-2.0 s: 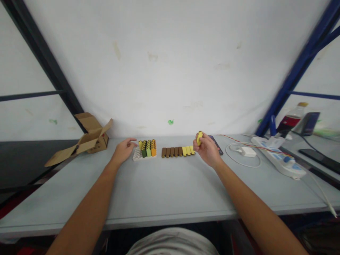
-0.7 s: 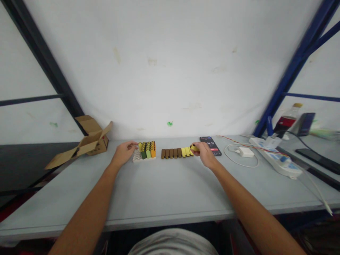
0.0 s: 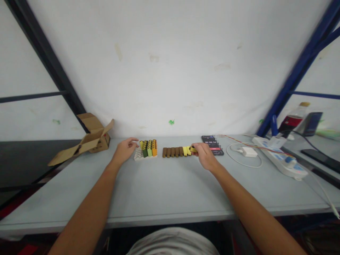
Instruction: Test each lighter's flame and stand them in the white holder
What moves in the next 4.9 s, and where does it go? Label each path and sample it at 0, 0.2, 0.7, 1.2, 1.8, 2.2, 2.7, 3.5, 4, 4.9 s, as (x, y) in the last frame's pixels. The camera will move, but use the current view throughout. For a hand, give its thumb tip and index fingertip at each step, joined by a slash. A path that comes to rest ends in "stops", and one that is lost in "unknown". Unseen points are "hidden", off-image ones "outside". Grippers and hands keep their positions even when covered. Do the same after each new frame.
yellow lighter: (193, 149) (192, 150) (177, 154) (126, 137) (140, 147) stops
yellow lighter: (192, 150) (192, 150) (192, 150) (192, 150) (192, 150) (192, 150) (192, 150) (197, 155) (198, 142) (198, 143)
left hand: (135, 145)/(138, 141) (136, 142)/(137, 137) (172, 154)/(172, 146) (126, 131)/(126, 128) (143, 144)/(141, 143) (144, 144)/(142, 142) (142, 145)/(140, 141) (136, 141)/(135, 139) (135, 141)/(135, 138) (137, 142)/(137, 143)
right hand: (193, 145)/(193, 154) (190, 143)/(193, 155) (178, 158)/(177, 162) (188, 148)/(186, 144) (189, 146)/(190, 150) (205, 227)/(181, 231) (192, 178)/(182, 175) (200, 158)/(193, 156) (196, 139)/(194, 142) (197, 138)/(198, 148)

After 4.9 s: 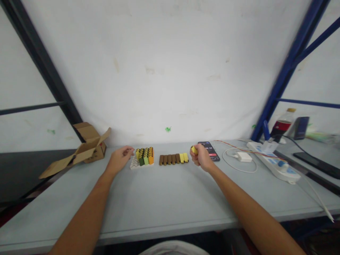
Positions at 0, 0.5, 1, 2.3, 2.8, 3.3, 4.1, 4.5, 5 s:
yellow lighter: (194, 150) (193, 151) (191, 153) (191, 153) (189, 154) (173, 163) (136, 156) stops
left hand: (134, 150)/(134, 151) (134, 150)/(134, 152) (134, 150)/(134, 152) (136, 150)/(135, 152) (131, 144)/(133, 144) (173, 166)/(170, 170) (136, 160)/(134, 162) (138, 161)/(137, 163) (127, 147)/(128, 153)

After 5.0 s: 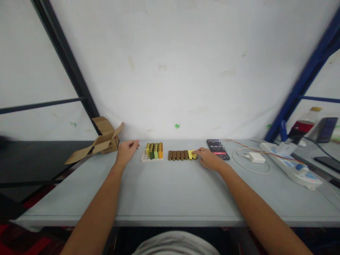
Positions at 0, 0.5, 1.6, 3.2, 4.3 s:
yellow lighter: (194, 154) (201, 160) hidden (198, 151) (145, 150)
left hand: (138, 141)/(139, 147) (140, 142)/(140, 148) (141, 143)/(141, 148) (141, 140)/(143, 146) (149, 153)/(145, 152)
right hand: (203, 158)/(193, 154) (202, 163)/(197, 160) unknown

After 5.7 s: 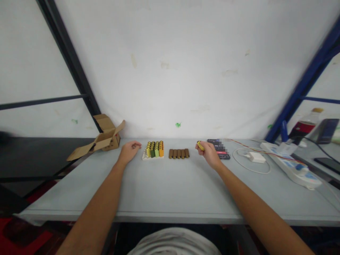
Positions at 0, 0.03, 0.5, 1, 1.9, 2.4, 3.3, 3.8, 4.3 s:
yellow lighter: (200, 147) (200, 147) (201, 148) (199, 150) (195, 153) (176, 151) (148, 152) stops
left hand: (138, 147)/(141, 146) (139, 147)/(141, 146) (139, 147)/(142, 146) (140, 148)/(143, 147) (157, 144)/(160, 143) (171, 149)/(172, 148) (151, 152)/(147, 150) (151, 153)/(147, 152) (145, 144)/(143, 149)

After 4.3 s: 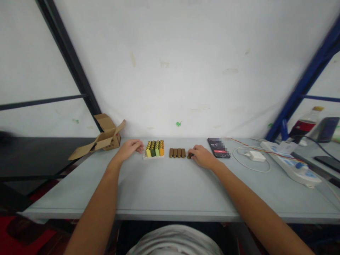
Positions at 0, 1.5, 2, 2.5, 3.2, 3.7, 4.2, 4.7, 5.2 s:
brown lighter: (190, 155) (199, 148) (199, 149) (185, 157) (142, 145) (145, 146) stops
brown lighter: (183, 153) (183, 153) (183, 153) (183, 153) (183, 153) (183, 154) (188, 151) (201, 143) (202, 148)
left hand: (145, 143)/(143, 148) (145, 143)/(144, 149) (143, 139)/(144, 143) (185, 159)/(184, 157) (144, 143)/(141, 143) (148, 146)/(146, 146) (147, 148)/(147, 145) stops
right hand: (192, 157)/(188, 154) (199, 144)/(200, 154) (198, 141)/(198, 154) (181, 165)/(179, 160) (193, 155)/(189, 150) (188, 159)/(179, 154) (188, 153)/(186, 154) (197, 141)/(196, 143) (199, 143)/(200, 143)

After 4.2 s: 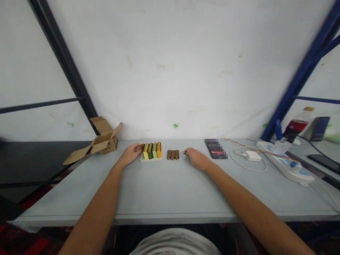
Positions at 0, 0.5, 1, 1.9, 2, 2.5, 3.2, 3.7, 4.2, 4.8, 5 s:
brown lighter: (186, 152) (198, 145) (199, 149) (195, 152) (193, 153) (178, 158) (140, 148) (142, 147) stops
brown lighter: (177, 154) (177, 154) (177, 154) (177, 154) (177, 154) (177, 155) (177, 156) (184, 157) (193, 148) (194, 151) (194, 152)
left hand: (144, 150)/(144, 147) (142, 151)/(142, 144) (143, 150)/(143, 145) (144, 149)/(143, 145) (140, 145)/(140, 142) (180, 162)/(183, 157) (141, 144)/(139, 142) (144, 147)/(143, 145) stops
right hand: (186, 155)/(184, 155) (194, 143)/(194, 145) (197, 145)/(197, 144) (196, 142)/(193, 146) (194, 144)/(193, 147) (180, 166)/(178, 153) (183, 161)/(174, 156) (184, 162)/(180, 158) (193, 142)/(191, 149) (192, 145)/(195, 155) (192, 147)/(195, 157)

